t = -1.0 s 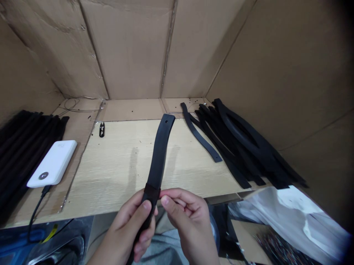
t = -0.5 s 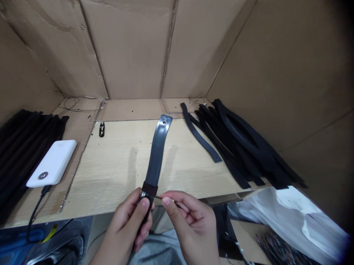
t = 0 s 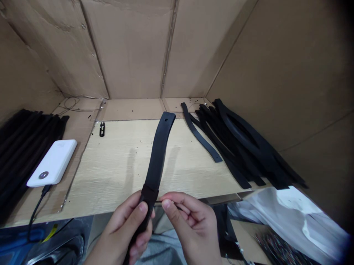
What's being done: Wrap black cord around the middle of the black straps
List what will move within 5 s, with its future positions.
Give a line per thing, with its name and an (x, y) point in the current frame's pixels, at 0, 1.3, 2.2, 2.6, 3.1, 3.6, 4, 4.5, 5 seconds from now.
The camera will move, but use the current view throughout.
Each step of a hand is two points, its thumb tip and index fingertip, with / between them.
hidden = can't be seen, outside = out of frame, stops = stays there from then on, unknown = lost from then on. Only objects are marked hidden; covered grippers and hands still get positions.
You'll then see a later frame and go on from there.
black strap with fabric sleeve: (153, 181) (150, 177) (159, 181) (154, 180) (149, 180) (151, 183) (160, 189) (154, 181) (150, 179)
thin black cord: (160, 202) (168, 197) (169, 201) (170, 200) (166, 200) (166, 201) (168, 208) (165, 199) (167, 200)
left hand: (148, 200)/(153, 212) (150, 193)/(150, 196) (161, 201)/(160, 205) (150, 198)/(162, 203) (148, 191)/(152, 207) (147, 193)/(156, 215) (143, 198)/(160, 222) (148, 199)/(148, 224) (145, 195)/(153, 211)
right hand: (161, 198)/(161, 200) (154, 191)/(154, 191) (151, 199)/(144, 193) (158, 193)/(144, 202) (152, 193)/(154, 199) (149, 208)/(155, 201) (152, 222)/(146, 210) (153, 197)/(148, 191) (155, 197)/(153, 192)

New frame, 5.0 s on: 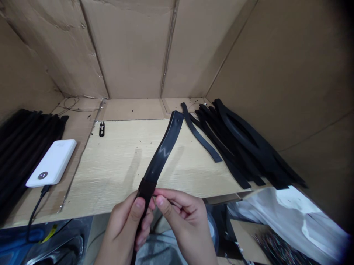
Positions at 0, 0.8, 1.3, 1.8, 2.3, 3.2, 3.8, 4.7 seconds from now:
black strap with fabric sleeve: (150, 179) (168, 191) (155, 180) (141, 180) (128, 181) stops
thin black cord: (168, 200) (174, 212) (167, 202) (161, 196) (148, 206) (146, 208) (146, 208) (143, 209)
left hand: (145, 195)/(153, 212) (151, 198)/(148, 253) (155, 196)/(160, 214) (139, 194)/(146, 220) (126, 199)/(138, 225) (128, 202)/(140, 229) (127, 203)/(139, 233) (128, 203)/(137, 243)
right hand: (156, 197)/(154, 192) (156, 223)/(147, 199) (149, 196)/(141, 197) (182, 188)/(164, 169) (216, 189)/(171, 164) (174, 188)/(174, 163) (172, 207)/(172, 163) (173, 209)/(165, 189)

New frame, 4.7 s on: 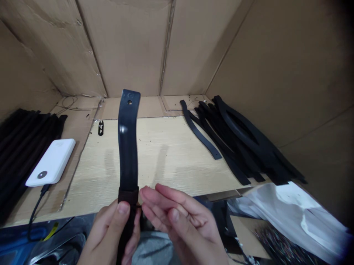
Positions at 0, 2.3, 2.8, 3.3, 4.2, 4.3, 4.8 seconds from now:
black strap with fabric sleeve: (129, 179) (130, 179) (130, 179) (130, 180) (139, 180) (141, 182) (147, 181)
thin black cord: (141, 206) (148, 205) (150, 205) (152, 205) (146, 207) (148, 206) (155, 200)
left hand: (126, 201)/(136, 240) (130, 201)/(140, 228) (128, 199)/(137, 230) (127, 199)/(137, 228) (138, 198)/(139, 234) (141, 198)/(144, 230) (142, 197)/(152, 221)
right hand: (171, 205)/(163, 186) (180, 188)/(163, 231) (176, 199)/(185, 221) (182, 193)/(182, 235) (146, 200)/(146, 211) (149, 199)/(150, 212) (156, 195)/(159, 205)

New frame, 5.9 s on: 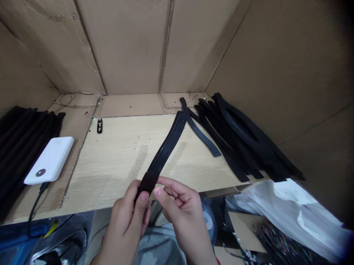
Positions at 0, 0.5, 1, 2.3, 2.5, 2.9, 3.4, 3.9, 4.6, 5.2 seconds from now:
black strap with fabric sleeve: (150, 177) (149, 175) (163, 185) (151, 175) (153, 175) (151, 175) (151, 178) (163, 180) (150, 175) (162, 186)
thin black cord: (168, 194) (168, 194) (170, 203) (171, 196) (166, 194) (161, 193) (170, 201) (171, 197) (169, 200) (170, 205)
left hand: (148, 189)/(150, 195) (146, 191)/(149, 188) (149, 193)/(160, 223) (157, 192)/(159, 187) (157, 193)/(160, 190) (156, 194)/(156, 195) (146, 191)/(153, 208) (156, 192)/(158, 205) (144, 189)/(144, 200) (150, 193)/(167, 213)
right hand: (152, 186)/(149, 182) (155, 188)/(151, 181) (154, 211)/(149, 195) (157, 190)/(154, 185) (160, 189)/(158, 188) (161, 190)/(157, 191) (154, 196)/(154, 194) (157, 190)/(150, 194) (153, 192)/(150, 193) (156, 213)/(147, 197)

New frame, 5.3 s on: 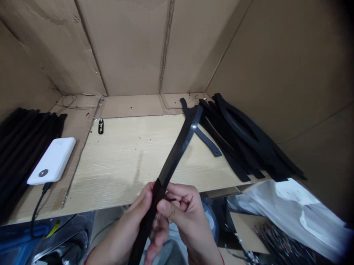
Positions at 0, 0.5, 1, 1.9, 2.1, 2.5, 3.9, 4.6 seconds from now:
black strap with fabric sleeve: (161, 183) (156, 176) (152, 176) (161, 180) (156, 180) (154, 181) (158, 186) (151, 177)
left hand: (152, 188)/(170, 202) (152, 188)/(157, 212) (144, 188)/(159, 204) (151, 193)/(157, 217) (144, 188)/(154, 218) (140, 189)/(153, 224) (145, 190)/(155, 226) (149, 187)/(159, 192)
right hand: (156, 202)/(150, 190) (156, 192)/(144, 181) (157, 191)/(149, 198) (156, 201)/(152, 183) (159, 194)/(153, 182) (154, 192)/(149, 183) (148, 217)/(149, 185) (156, 193)/(154, 188)

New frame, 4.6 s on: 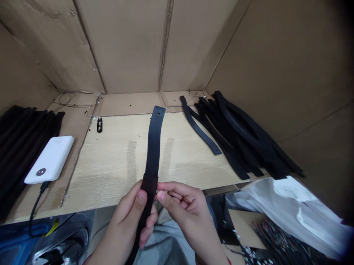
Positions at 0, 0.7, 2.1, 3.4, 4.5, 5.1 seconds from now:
black strap with fabric sleeve: (151, 175) (151, 180) (158, 178) hidden (155, 177) (154, 182)
thin black cord: (168, 194) (166, 197) (168, 199) (165, 198) (170, 198) (166, 206)
left hand: (149, 186)/(159, 191) (136, 189)/(159, 193) (153, 193)/(154, 192) unknown
right hand: (156, 191)/(154, 187) (153, 200)/(153, 184) (150, 199)/(150, 176) (145, 200)/(144, 187) (155, 190)/(149, 194) (148, 210)/(141, 192)

